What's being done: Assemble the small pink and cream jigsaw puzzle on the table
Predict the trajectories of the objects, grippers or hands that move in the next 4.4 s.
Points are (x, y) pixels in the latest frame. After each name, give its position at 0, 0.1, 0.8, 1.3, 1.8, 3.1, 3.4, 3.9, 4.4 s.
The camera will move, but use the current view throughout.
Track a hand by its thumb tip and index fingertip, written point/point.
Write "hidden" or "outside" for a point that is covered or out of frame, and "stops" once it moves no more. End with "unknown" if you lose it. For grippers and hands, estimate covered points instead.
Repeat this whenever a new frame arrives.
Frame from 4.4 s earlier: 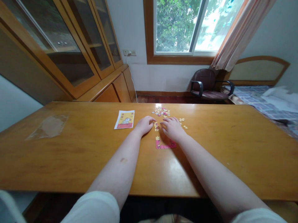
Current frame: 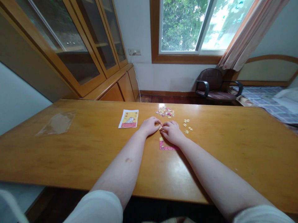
cream jigsaw piece: (187, 131) (187, 131) (187, 131) (187, 131) (186, 131) (181, 130) (171, 129) (165, 129) (165, 129)
left hand: (160, 126)/(160, 125) (160, 126)/(160, 125) (160, 126)/(160, 125) (160, 125)/(160, 125) (162, 129)/(162, 126) (162, 126)/(161, 123) (165, 127)/(165, 127) (166, 128)/(164, 129) (163, 125)/(163, 125)
right hand: (161, 132)/(160, 132) (161, 132)/(160, 132) (171, 126)/(169, 126) (195, 132)/(191, 128) (188, 133)/(184, 131) (182, 131)/(181, 130) (171, 128)/(172, 129) (168, 130)/(167, 128) (168, 130)/(166, 130)

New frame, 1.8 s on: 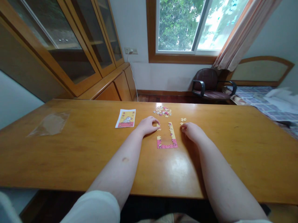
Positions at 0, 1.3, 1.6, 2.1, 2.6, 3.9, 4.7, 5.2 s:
cream jigsaw piece: (183, 129) (178, 128) (168, 127) (162, 128) (162, 128) (160, 130) stops
right hand: (184, 131)/(181, 130) (179, 130)/(178, 129) (168, 127)/(169, 127) (166, 129)/(164, 127) (165, 129)/(163, 129) (161, 132)/(159, 133) (188, 124)/(184, 119) (188, 123)/(188, 123)

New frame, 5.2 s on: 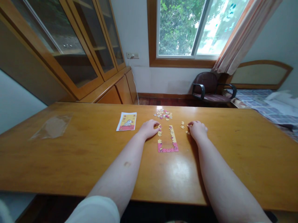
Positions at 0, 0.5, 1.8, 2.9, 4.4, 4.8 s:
cream jigsaw piece: (188, 125) (185, 125) (161, 125) (162, 125) hidden hidden
cream jigsaw piece: (183, 123) (183, 123) (183, 123) (183, 123) (166, 126) (165, 126)
left hand: (160, 128)/(159, 126) (160, 129)/(159, 126) (160, 130)/(159, 127) (160, 129)/(162, 126) (163, 127)/(165, 125) (163, 127)/(164, 124)
right hand: (189, 126)/(189, 126) (185, 125)/(185, 125) (163, 124)/(161, 125) (185, 120)/(184, 121) (166, 126)/(167, 126) (167, 126)/(166, 127)

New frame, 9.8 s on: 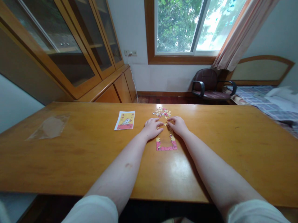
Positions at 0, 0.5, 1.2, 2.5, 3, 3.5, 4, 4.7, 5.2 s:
cream jigsaw piece: hidden hidden hidden (179, 124) (176, 122) (166, 124) (163, 123) (163, 124) (162, 125)
left hand: (162, 129)/(163, 125) (162, 130)/(163, 125) (159, 127)/(160, 123) (158, 127)/(159, 125) (158, 128)/(159, 125) (164, 125)/(164, 125) (162, 124)/(162, 125) (158, 125)/(159, 125) (158, 126)/(159, 125)
right hand: (168, 123)/(167, 122) (171, 120)/(171, 126) (169, 121)/(169, 126) (180, 124)/(178, 125) (178, 124)/(176, 123) (166, 123)/(168, 122) (164, 125)/(164, 121) (165, 125)/(165, 123) (164, 125)/(162, 125)

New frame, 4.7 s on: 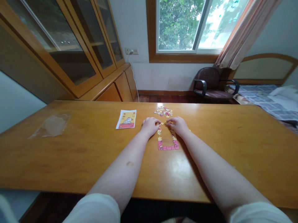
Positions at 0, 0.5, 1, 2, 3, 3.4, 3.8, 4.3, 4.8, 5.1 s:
cream jigsaw piece: hidden (189, 130) (189, 130) (189, 130) (189, 130) (189, 128) (187, 129) (187, 129) (166, 134) (158, 139)
right hand: (167, 124)/(166, 122) (165, 124)/(164, 124) (165, 124)/(163, 126) (169, 124)/(166, 125) (188, 124)/(187, 124) (189, 129)/(191, 131) (188, 130)/(189, 131) (187, 132)/(187, 134) (170, 136)/(169, 136) (162, 143)/(161, 144)

